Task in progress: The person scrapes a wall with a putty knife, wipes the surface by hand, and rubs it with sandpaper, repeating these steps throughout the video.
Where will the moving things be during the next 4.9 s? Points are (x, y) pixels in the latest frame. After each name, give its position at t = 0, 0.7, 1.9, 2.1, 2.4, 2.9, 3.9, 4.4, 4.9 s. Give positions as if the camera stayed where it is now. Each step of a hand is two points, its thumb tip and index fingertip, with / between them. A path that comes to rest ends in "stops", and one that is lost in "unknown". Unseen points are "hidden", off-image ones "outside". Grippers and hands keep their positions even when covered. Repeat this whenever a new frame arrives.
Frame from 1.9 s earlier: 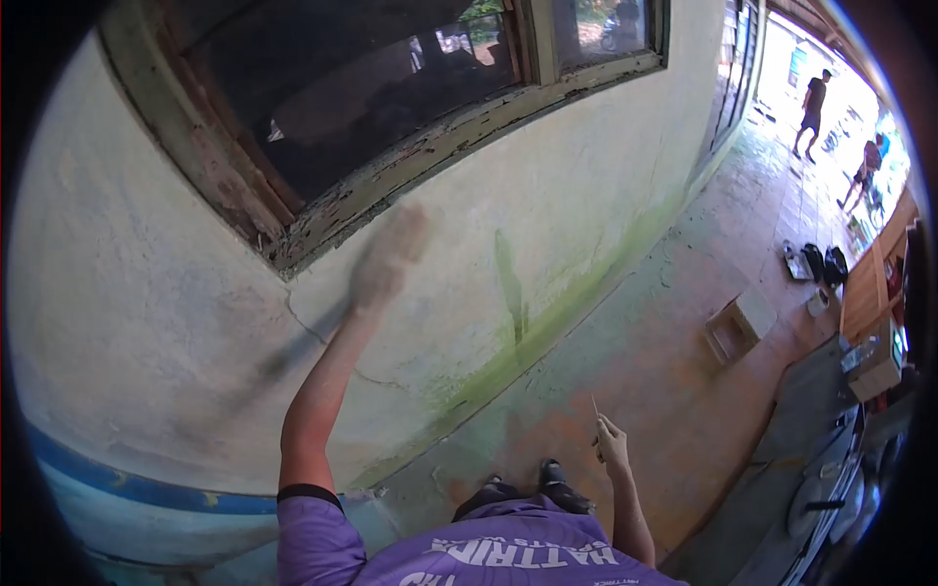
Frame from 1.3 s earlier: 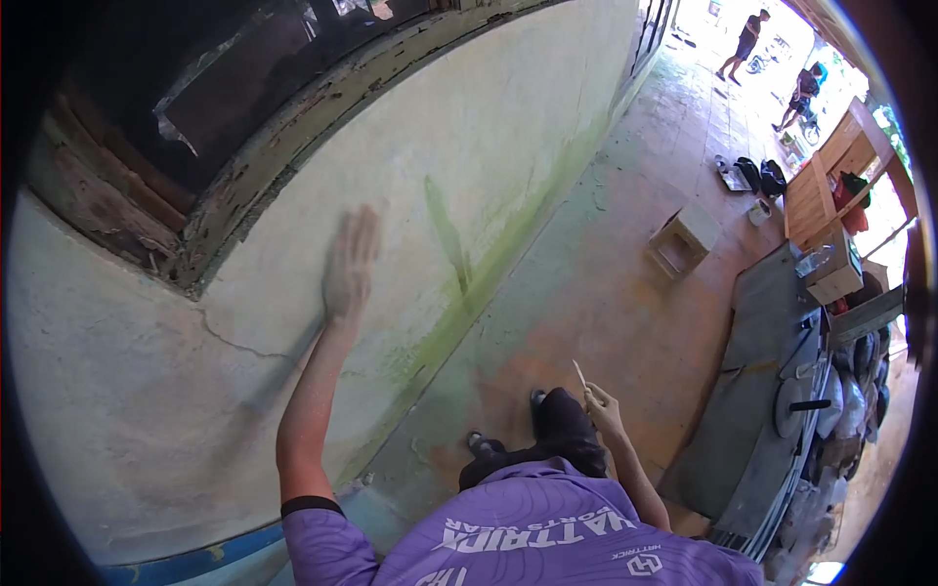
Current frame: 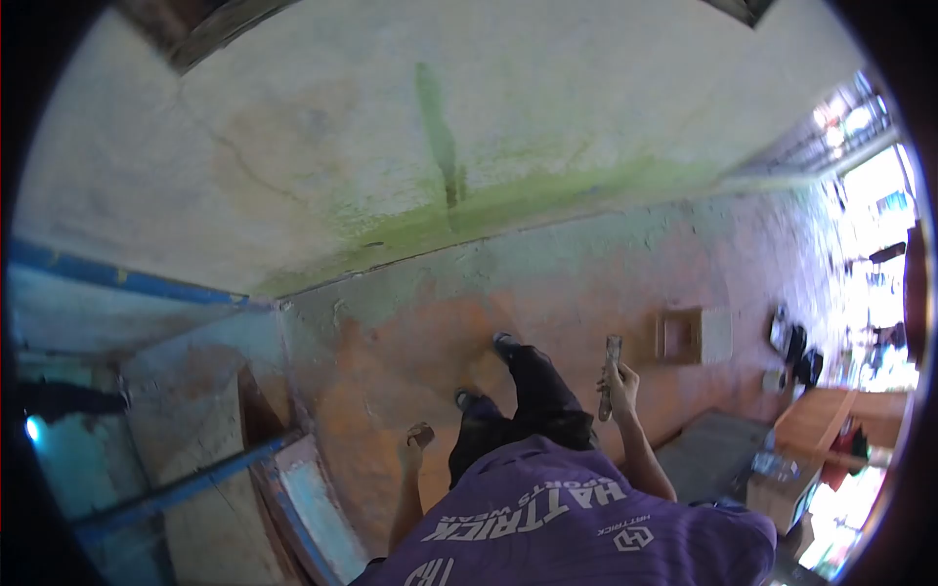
paint-crusted putty knife: (610, 375) (532, 266) (488, 210) (491, 213) (498, 216) (496, 205) (506, 214) (497, 212) (489, 210)
piece of reddish-brown sandpaper: (422, 435) (513, 291) (499, 227) (503, 230) (509, 236) (508, 221) (516, 233) (507, 235) (499, 232)
left hand: (411, 434)/(416, 430) (509, 298)/(509, 293) (490, 219)/(492, 220) (496, 222)/(499, 225) (504, 226)/(506, 229) (502, 211)/(503, 213) (511, 219)/(510, 223) (499, 221)/(501, 227) (491, 218)/(493, 222)
right hand: (611, 361)/(605, 370) (526, 245)/(528, 252) (486, 192)/(485, 198) (490, 198)/(491, 203) (497, 198)/(496, 204) (495, 187)/(494, 193) (506, 198)/(509, 204) (493, 197)/(494, 205) (486, 193)/(488, 200)

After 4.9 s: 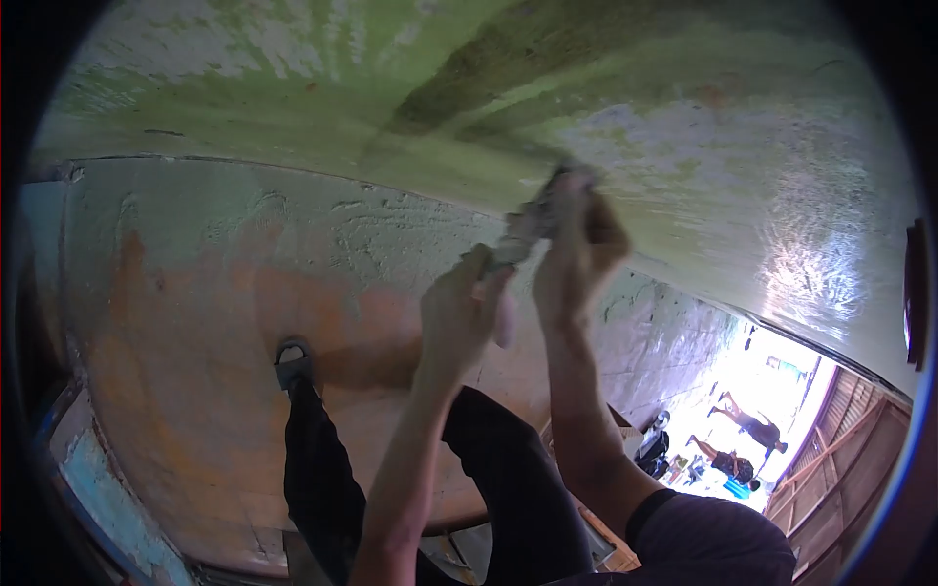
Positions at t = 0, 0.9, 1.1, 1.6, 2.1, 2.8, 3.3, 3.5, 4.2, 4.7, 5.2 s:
paint-crusted putty knife: (522, 231) (485, 236) (456, 230) (467, 205) (507, 214) hidden (513, 559) (516, 546) (590, 436) (603, 284) (621, 278)
piece of reddish-brown sandpaper: (501, 316) (478, 319) (452, 305) (460, 290) (487, 341) hidden (535, 573) (514, 560) (601, 474) (614, 327) (634, 319)
left hand: (506, 260)/(497, 262) (473, 262)/(466, 266) (451, 254)/(441, 264) (462, 231)/(450, 240) (489, 255)/(467, 266) unknown
right hand: (559, 182)/(543, 200) (515, 176)/(501, 209) (491, 179)/(478, 211) (503, 150)/(481, 180) (572, 129)/(541, 181) unknown

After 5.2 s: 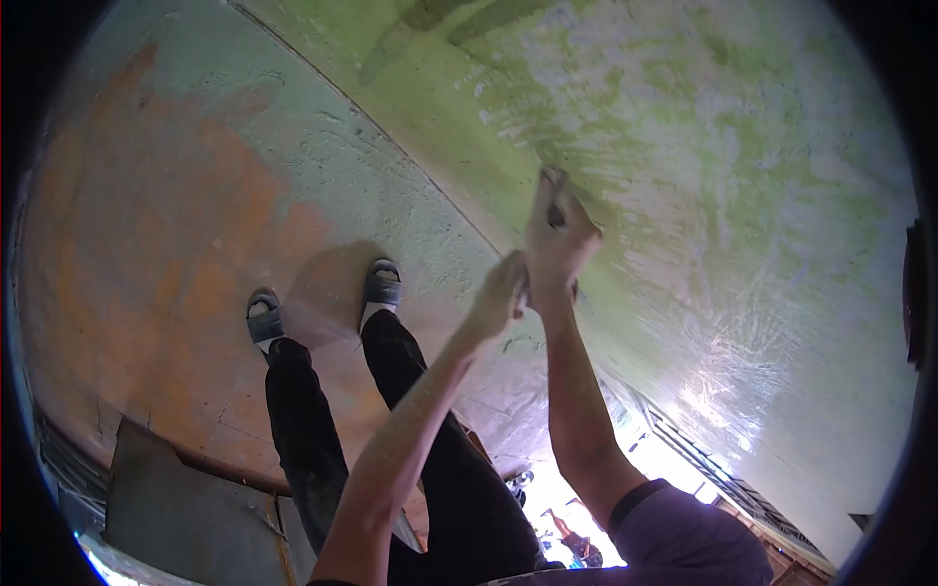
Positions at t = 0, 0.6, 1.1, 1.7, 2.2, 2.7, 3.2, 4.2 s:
paint-crusted putty knife: (535, 239) (491, 149) outside outside outside outside outside (512, 190)
piece of reddish-brown sandpaper: (533, 293) (547, 232) outside outside outside hidden hidden (39, 225)
left hand: (521, 255)/(534, 268) (497, 188)/(526, 212) outside/(394, 581) outside outside unknown
right hand: (549, 177)/(545, 185) (495, 99)/(505, 128) outside outside outside outside outside (556, 209)/(555, 209)

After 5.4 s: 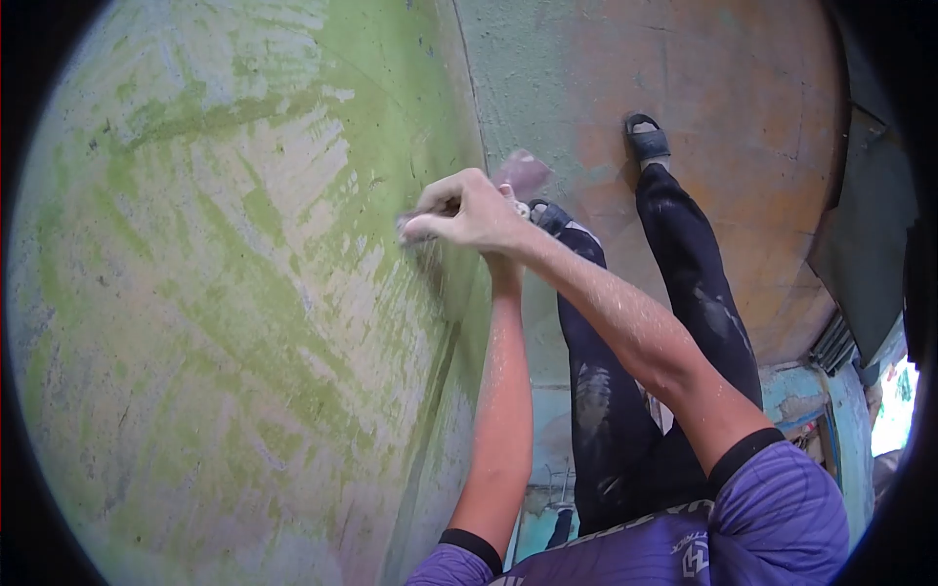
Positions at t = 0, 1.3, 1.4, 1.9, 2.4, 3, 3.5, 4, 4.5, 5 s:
paint-crusted putty knife: (457, 214) (400, 217) (433, 188) (690, 282) (876, 276) hidden hidden hidden hidden hidden
piece of reddish-brown sandpaper: (520, 176) (475, 138) (502, 147) (639, 354) (711, 432) (753, 453) (890, 404) hidden hidden hidden
left hand: (514, 196)/(506, 189) (508, 196)/(485, 182) (511, 192)/(487, 178) (648, 366)/(632, 355) (732, 430)/(705, 432) (764, 445)/(734, 460) unknown
right hand: (410, 231)/(424, 226) (346, 260)/(362, 238) (382, 216)/(400, 207) (667, 224)/(665, 250) (896, 220)/(877, 232) unknown

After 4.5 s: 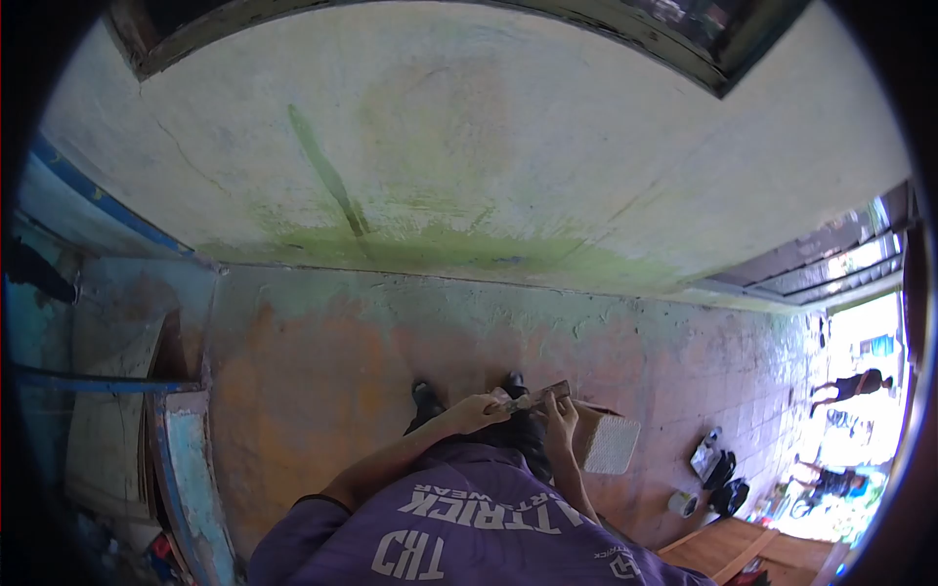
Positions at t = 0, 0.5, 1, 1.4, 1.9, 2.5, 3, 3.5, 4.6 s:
paint-crusted putty knife: (531, 400) (499, 323) (470, 255) (474, 244) (476, 249) (470, 254) (467, 258) (462, 257) (453, 260)
piece of reddish-brown sandpaper: (498, 400) (486, 338) (463, 271) (467, 259) (471, 267) (462, 274) (457, 276) (451, 272) (447, 277)
left hand: (510, 416)/(494, 416) (496, 343)/(488, 350) (471, 271)/(469, 272) (473, 260)/(471, 262) (479, 263)/(480, 270) (470, 267)/(470, 276) (467, 273)/(466, 281) (462, 272)/(460, 277) (457, 274)/(457, 279)
right hand: (551, 394)/(546, 395) (506, 304)/(505, 310) (472, 240)/(475, 246) (474, 226)/(474, 231) (478, 232)/(479, 236) (473, 237)/(478, 248) (470, 241)/(474, 253) (464, 237)/(469, 248) (455, 243)/(457, 250)

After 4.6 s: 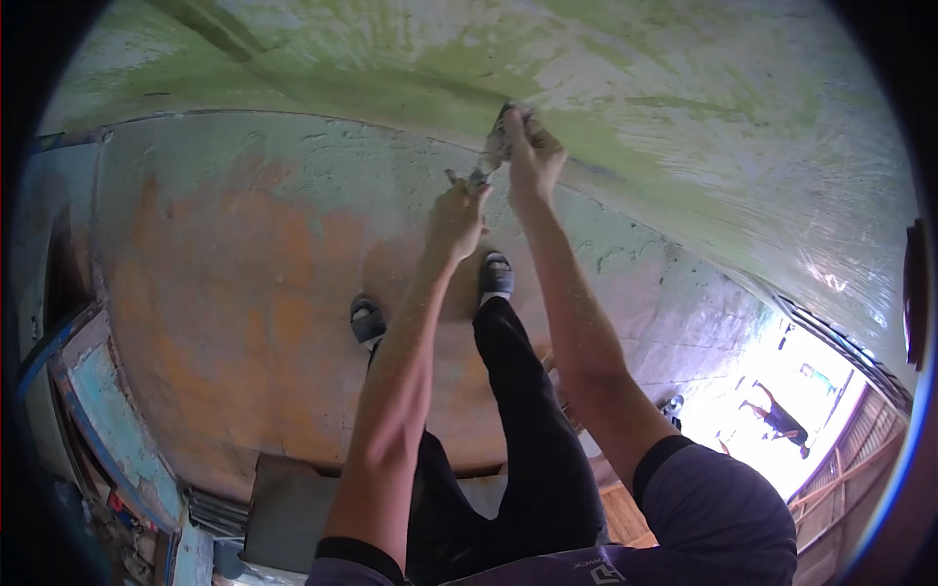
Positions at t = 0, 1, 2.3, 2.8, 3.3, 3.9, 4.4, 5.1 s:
paint-crusted putty knife: (491, 154) (490, 146) (464, 144) (456, 126) (474, 132) (554, 431) outside outside
piece of reddish-brown sandpaper: (460, 188) (464, 182) (452, 207) (435, 191) (441, 174) (451, 446) outside outside
left hand: (492, 193)/(482, 196) (488, 180)/(482, 183) (462, 180)/(455, 188) (447, 167)/(445, 181) (468, 166)/(456, 175) (508, 468)/(478, 437) outside outside
right hand: (513, 113)/(510, 133) (509, 104)/(515, 136) (483, 102)/(487, 134) (482, 80)/(486, 116) (501, 84)/(495, 105) (528, 458)/(510, 442) outside outside

